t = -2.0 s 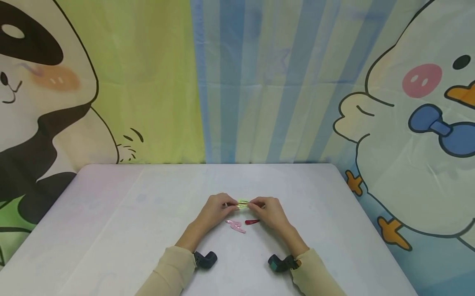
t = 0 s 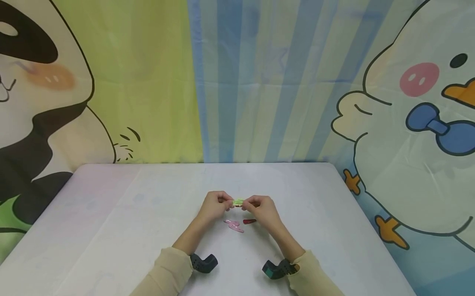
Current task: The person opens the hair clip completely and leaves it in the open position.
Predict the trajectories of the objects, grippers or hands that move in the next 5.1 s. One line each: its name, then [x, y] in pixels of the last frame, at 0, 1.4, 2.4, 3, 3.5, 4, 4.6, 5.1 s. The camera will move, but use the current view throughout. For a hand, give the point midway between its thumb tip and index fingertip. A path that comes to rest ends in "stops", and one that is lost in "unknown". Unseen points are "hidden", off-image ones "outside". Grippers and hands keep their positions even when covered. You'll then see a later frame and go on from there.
light green snap hair clip: [237, 202] [242, 200] [241, 199] [242, 197] stops
left hand: [230, 204] [237, 203] [236, 202] [236, 199] stops
right hand: [240, 206] [248, 204] [243, 201] [246, 199] stops

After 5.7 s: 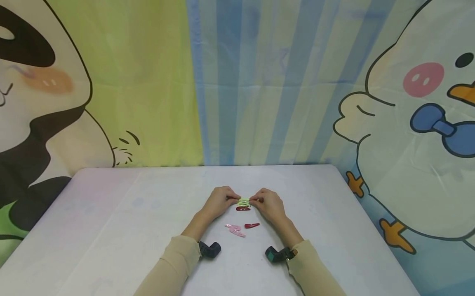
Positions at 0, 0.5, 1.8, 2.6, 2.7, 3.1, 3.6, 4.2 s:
dark red snap hair clip: [252, 225] [252, 225] [252, 225] [250, 226] [250, 226] [249, 224] [247, 214] [244, 207]
left hand: [237, 200] [237, 201] [241, 219] [247, 227] [247, 226] [244, 223] [242, 215] [237, 205]
right hand: [248, 202] [249, 203] [254, 207] [254, 228] [254, 228] [252, 228] [250, 217] [247, 209]

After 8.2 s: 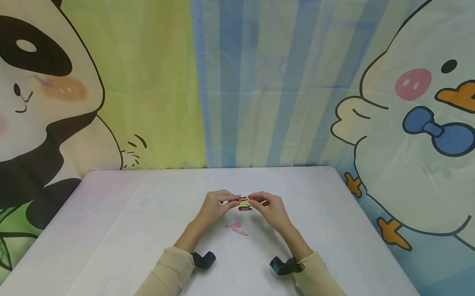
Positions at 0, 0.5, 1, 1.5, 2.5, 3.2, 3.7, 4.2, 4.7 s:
dark red snap hair clip: [243, 198] [244, 200] [245, 202] [244, 207] [245, 210] stops
left hand: [238, 202] [239, 203] [239, 206] [238, 209] stops
right hand: [246, 200] [248, 201] [249, 205] [250, 209] [249, 213] stops

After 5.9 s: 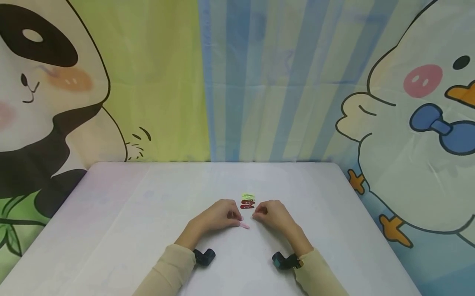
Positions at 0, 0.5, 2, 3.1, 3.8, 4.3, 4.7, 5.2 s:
pink snap hair clip: [244, 225] [243, 224] [243, 222] [244, 206] stops
left hand: [239, 224] [237, 224] [238, 223] [240, 207] [240, 205] [240, 202] [243, 203] [241, 206]
right hand: [252, 217] [246, 230] [245, 225] [247, 212] [248, 207] [248, 205] [247, 207] [248, 209]

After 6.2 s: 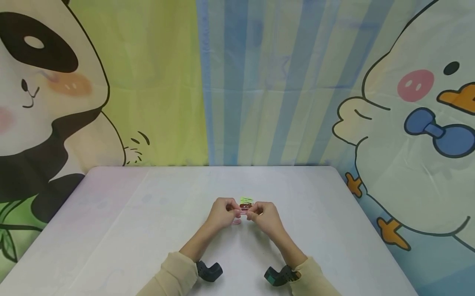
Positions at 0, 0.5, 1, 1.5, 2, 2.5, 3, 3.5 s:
pink snap hair clip: [244, 212] [247, 209] [246, 208] [245, 206] [245, 202] stops
left hand: [237, 214] [243, 211] [242, 210] [240, 207] [238, 202] stops
right hand: [246, 215] [249, 212] [248, 212] [245, 209] [245, 204] [248, 203] stops

